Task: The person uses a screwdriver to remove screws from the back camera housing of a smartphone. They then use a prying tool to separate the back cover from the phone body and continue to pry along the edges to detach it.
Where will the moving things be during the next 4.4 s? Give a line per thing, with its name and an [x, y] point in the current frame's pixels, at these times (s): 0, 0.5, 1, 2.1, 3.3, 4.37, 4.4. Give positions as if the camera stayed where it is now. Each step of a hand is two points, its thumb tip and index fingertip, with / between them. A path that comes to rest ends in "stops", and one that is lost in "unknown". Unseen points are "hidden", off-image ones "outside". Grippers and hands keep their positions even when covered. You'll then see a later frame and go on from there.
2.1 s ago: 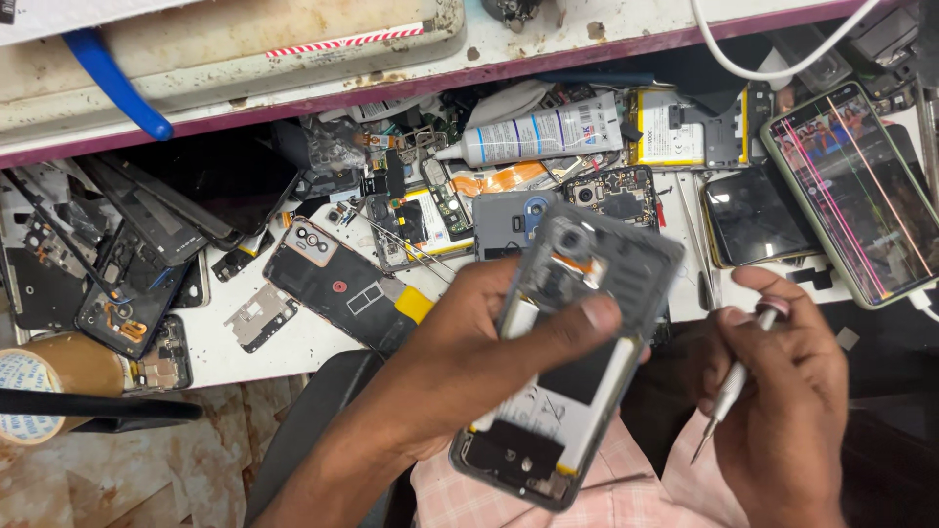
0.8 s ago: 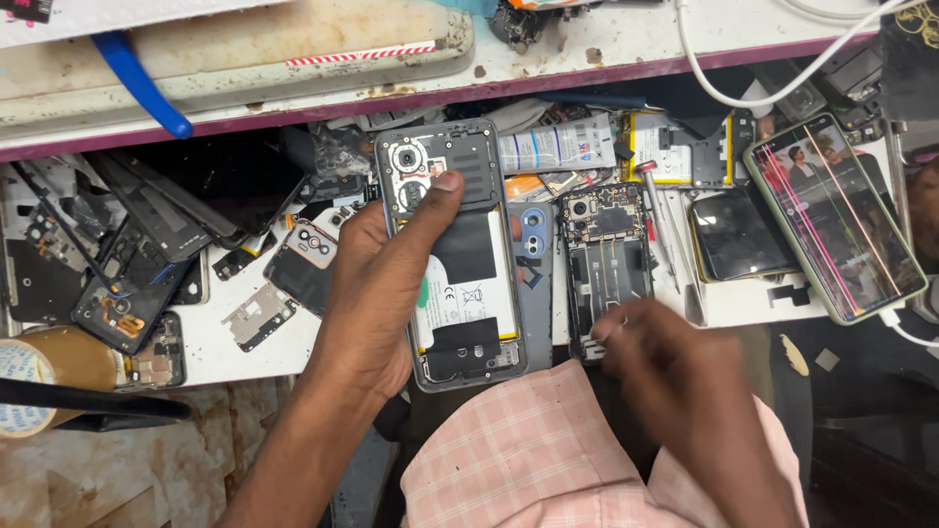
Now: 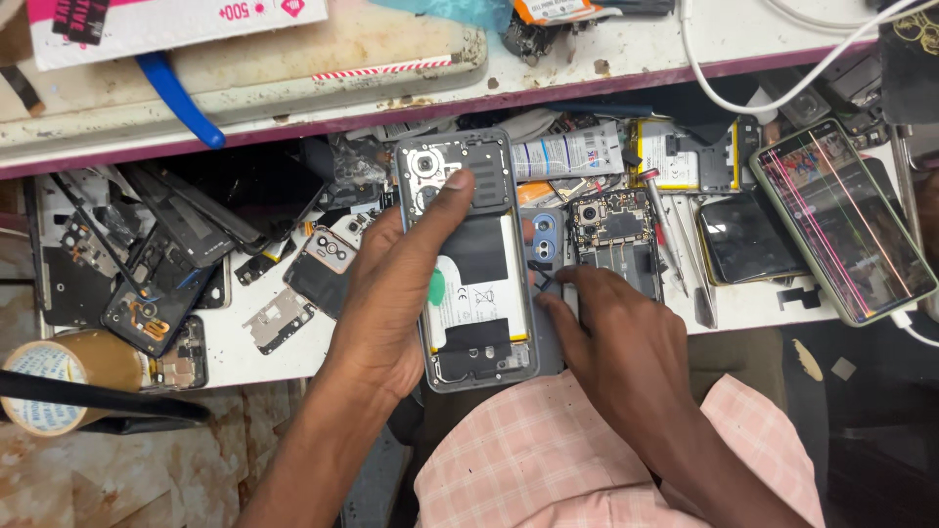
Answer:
opened smartphone with green sticker: [468, 260] [461, 256] [461, 257] [505, 283] [600, 376] [635, 400] [634, 400]
black SIM tray: [541, 276] [543, 283] [536, 265] [670, 293] [798, 389] [763, 358] [762, 356]
left hand: [460, 179]/[493, 189] [426, 161]/[496, 186] [436, 161]/[497, 183] [464, 188]/[562, 223] [660, 460]/[560, 315] [678, 485]/[590, 326] [681, 485]/[591, 326]
right hand: [551, 302]/[567, 283] [548, 296]/[562, 283] [548, 288]/[552, 256] [663, 310]/[666, 291] [843, 393]/[797, 378] [822, 360]/[818, 339] [825, 365]/[829, 345]

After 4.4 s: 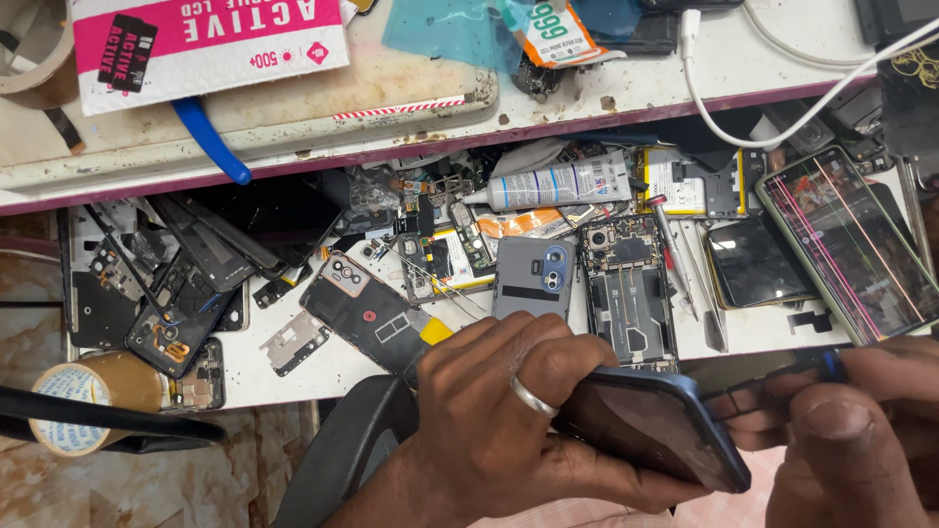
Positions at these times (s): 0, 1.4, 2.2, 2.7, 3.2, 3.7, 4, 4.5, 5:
opened smartphone with green sticker: [646, 427] [640, 416] [638, 416] [642, 417] [640, 412] [639, 412] [633, 396] [443, 290] [445, 281]
black SIM tray: [772, 386] [792, 427] [803, 405] [780, 400] [776, 398] hidden hidden hidden hidden
left hand: [694, 513]/[602, 353] [690, 502]/[595, 345] [688, 491]/[586, 347] [688, 494]/[588, 346] [692, 482]/[584, 344] [691, 484]/[599, 346] [678, 461]/[588, 332] [369, 184]/[506, 218] [410, 191]/[479, 218]
right hand: [837, 391]/[841, 371] [872, 432]/[815, 393] [847, 423]/[865, 397] [844, 409]/[838, 400] [819, 401]/[818, 383] [712, 422]/[734, 378] [655, 421]/[697, 355] [635, 364]/[639, 343] [545, 337]/[568, 314]

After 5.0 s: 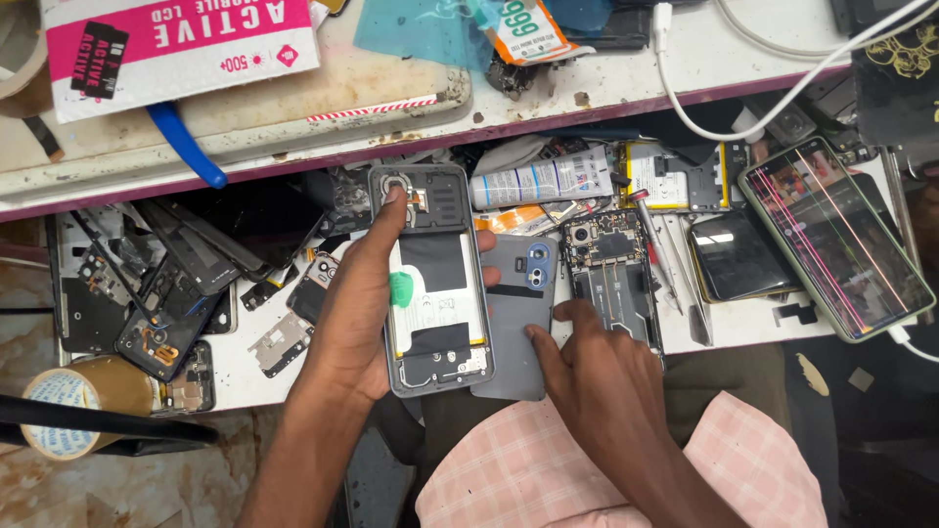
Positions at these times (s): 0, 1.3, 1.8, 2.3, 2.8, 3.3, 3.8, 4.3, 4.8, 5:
opened smartphone with green sticker: [430, 280] [496, 288] [501, 288] [512, 228] stops
grey phone back cover: [516, 318] [628, 313] [560, 365] [534, 375] [522, 366] [512, 359] [504, 359] [495, 355] stops
metal tweezers: [687, 276] [687, 276] [687, 276] [687, 276] [692, 280] [724, 282] [743, 279] [767, 275] [784, 268] [798, 278]
left hand: [392, 191]/[464, 216] [490, 277]/[460, 262] [490, 273]/[459, 243] [456, 240]/[564, 272] [458, 247]/[543, 275] [448, 245]/[535, 267] [456, 251]/[535, 284] [454, 246]/[528, 266] stops
right hand: [534, 334]/[557, 311] [677, 330]/[667, 334] [605, 369]/[597, 382] [690, 340]/[695, 335] [699, 333]/[709, 317] [761, 343]/[761, 326] [800, 351]/[778, 340] [747, 304]/[749, 309] [765, 320]/[769, 331] [779, 323]/[780, 338]

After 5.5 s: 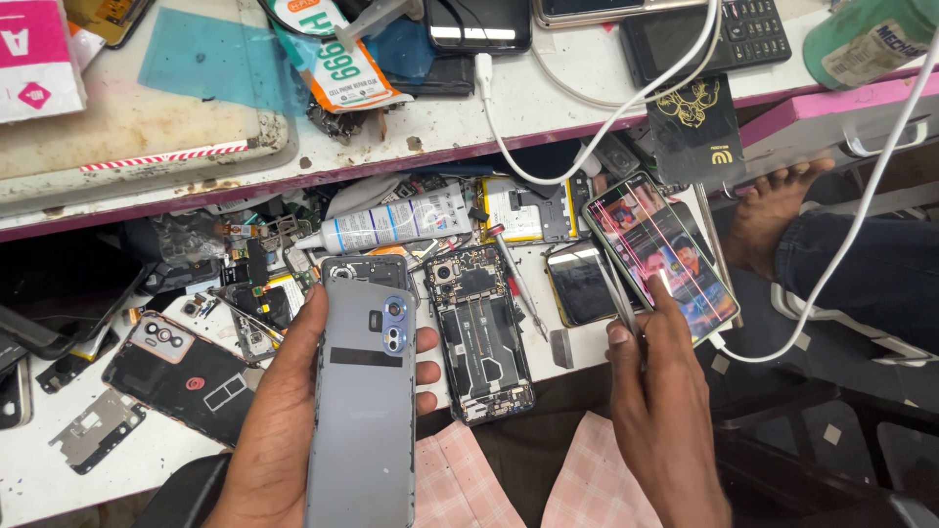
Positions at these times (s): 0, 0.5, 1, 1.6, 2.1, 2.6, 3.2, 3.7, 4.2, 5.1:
metal tweezers: [621, 298] [649, 303] [599, 309] [606, 305] [625, 305] [598, 306] [650, 304] [596, 311] [646, 308] [648, 311]
right hand: [618, 328]/[623, 334] [652, 344]/[667, 338] [607, 343]/[614, 347] [615, 343]/[626, 329] [630, 341]/[639, 361] [611, 347]/[617, 364] [656, 338]/[662, 342] [603, 345]/[617, 361] [648, 343]/[657, 357] [651, 348]/[697, 315]

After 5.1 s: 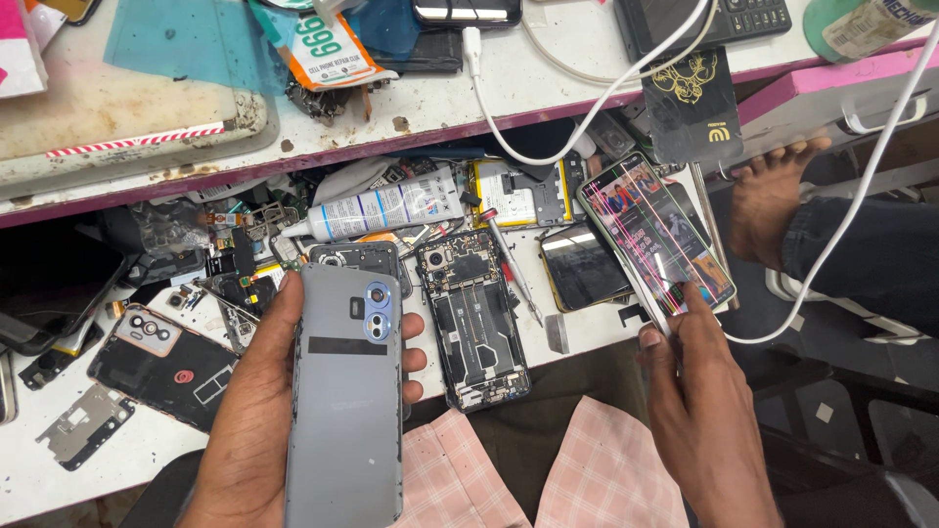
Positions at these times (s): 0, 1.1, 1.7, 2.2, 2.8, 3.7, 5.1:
grey phone back cover: [346, 395] [345, 393] [345, 395] [347, 394] [355, 383] [365, 374] [435, 333]
metal tweezers: [644, 295] [650, 284] [634, 291] [596, 303] [539, 346] [546, 391] [526, 429]
left hand: [286, 274]/[389, 287] [286, 277]/[387, 293] [283, 277]/[384, 288] [284, 279]/[391, 291] [296, 291]/[398, 282] [292, 281]/[399, 269] [351, 481]/[467, 282]
right hand: [648, 332]/[693, 298] [653, 315]/[663, 309] [637, 322]/[646, 338] [617, 343]/[578, 330] [546, 380]/[543, 355] [567, 418]/[560, 385] [476, 431]/[469, 436]

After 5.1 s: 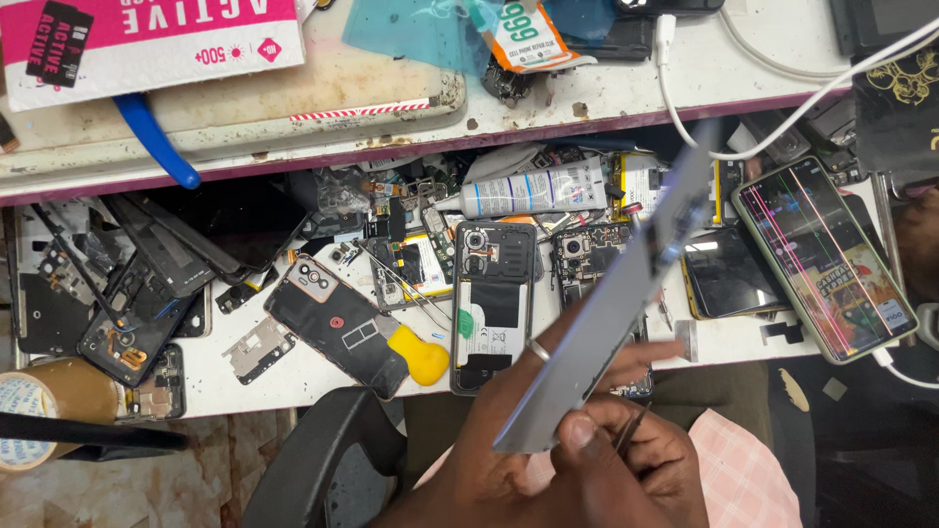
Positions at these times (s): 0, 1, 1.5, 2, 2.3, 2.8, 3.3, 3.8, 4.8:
grey phone back cover: [605, 315] [588, 269] [680, 278] [667, 269] [677, 274] [644, 270] [643, 261] [654, 266] [663, 246]
metal tweezers: [628, 433] [615, 398] [635, 388] [629, 382] [630, 381] [606, 377] [612, 380] [611, 381] [630, 394]
left hand: [540, 435]/[623, 272] [551, 348]/[588, 266] [593, 383]/[622, 284] [592, 372]/[614, 282] [588, 384]/[615, 295] [574, 377]/[588, 288] [581, 362]/[605, 277] [574, 375]/[594, 291] [584, 355]/[627, 288]
right hand: [575, 424]/[565, 428] [604, 413]/[626, 385] [630, 415]/[624, 390] [629, 409]/[615, 390] [626, 410]/[615, 398] [585, 397]/[582, 380] [596, 405]/[583, 385] [586, 396]/[587, 380] [665, 410]/[641, 389]

